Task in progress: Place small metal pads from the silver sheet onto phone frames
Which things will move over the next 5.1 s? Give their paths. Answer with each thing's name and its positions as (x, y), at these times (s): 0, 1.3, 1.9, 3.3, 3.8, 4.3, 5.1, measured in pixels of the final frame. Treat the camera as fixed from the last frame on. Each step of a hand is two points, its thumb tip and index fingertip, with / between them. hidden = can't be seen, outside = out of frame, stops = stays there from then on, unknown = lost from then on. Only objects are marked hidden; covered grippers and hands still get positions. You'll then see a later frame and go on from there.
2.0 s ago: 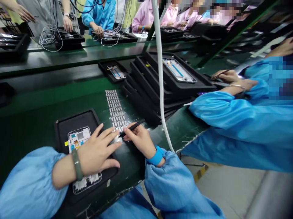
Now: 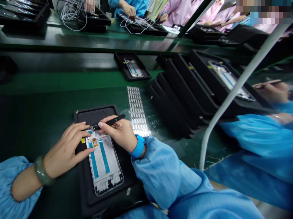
black tweezers: (109, 122) (109, 110) (105, 115) (107, 115) (104, 118) (102, 119) (100, 118)
right hand: (99, 124)/(100, 123) (96, 114)/(98, 111) (94, 121)/(96, 118) (95, 121)/(97, 118) (94, 122)/(94, 120) (93, 124)/(93, 121) (94, 121)/(93, 118)

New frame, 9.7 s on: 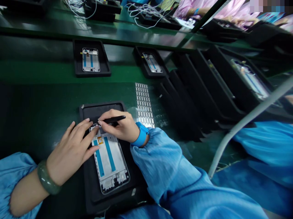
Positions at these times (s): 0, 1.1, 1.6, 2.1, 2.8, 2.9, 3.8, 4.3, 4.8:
black tweezers: (111, 120) (113, 121) (111, 116) (110, 114) (109, 114) (109, 114) (109, 114) (110, 115) (108, 116)

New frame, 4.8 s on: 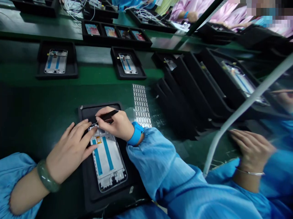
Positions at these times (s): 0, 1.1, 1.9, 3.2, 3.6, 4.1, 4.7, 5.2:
black tweezers: (106, 116) hidden (168, 128) (158, 131) (156, 130) (163, 121) (129, 114) (117, 114)
black tray with phone frame: (109, 155) (89, 72) (108, 64) stops
black tray with phone frame: (57, 61) (47, 46) (101, 142) (112, 154) stops
left hand: (96, 145)/(96, 128) (55, 56)/(49, 62) (106, 173)/(109, 176) (143, 142)/(143, 129) (142, 142)/(143, 131) (140, 142)/(140, 126) (105, 138)/(103, 126) (96, 147)/(99, 132)
right hand: (99, 118)/(98, 116) (107, 84)/(107, 81) (157, 124)/(157, 124) (148, 127)/(149, 131) (147, 126)/(148, 128) (155, 116)/(152, 117) (116, 117)/(116, 117) (105, 116)/(107, 117)

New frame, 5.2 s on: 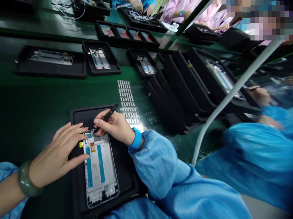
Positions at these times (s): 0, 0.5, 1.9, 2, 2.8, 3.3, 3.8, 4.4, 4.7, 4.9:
black tweezers: (107, 117) (106, 117) (106, 121) (106, 121) (104, 124) (105, 122) (104, 122) (105, 123) (106, 122) (105, 125)
left hand: (86, 154)/(89, 138) (86, 155)/(90, 138) (87, 151)/(94, 134) stops

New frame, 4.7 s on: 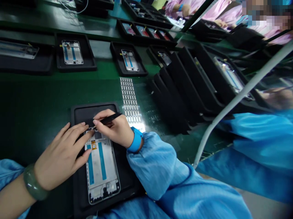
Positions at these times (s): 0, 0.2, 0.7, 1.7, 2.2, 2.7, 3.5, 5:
black tweezers: (108, 120) (107, 123) (124, 113) hidden hidden (168, 127) (152, 129) (164, 133)
black tray with phone frame: (104, 158) (104, 158) (106, 159) (81, 84) (72, 57) stops
black tray with phone frame: (74, 52) (74, 52) (74, 52) (33, 55) (73, 163) (100, 170) (110, 159) (110, 159)
silver sheet of metal pads: (130, 103) (130, 103) (130, 103) (130, 103) (130, 103) (130, 103) (141, 106) (147, 132)
left hand: (90, 149)/(95, 131) (90, 149)/(94, 132) (86, 120)/(86, 112) (62, 92)/(68, 93) (88, 197)/(85, 193) (122, 161)/(121, 151) (139, 128)/(138, 128) (149, 128)/(141, 134)
right hand: (96, 121)/(95, 120) (96, 122)/(93, 121) (125, 112)/(113, 109) (106, 76)/(103, 77) unknown

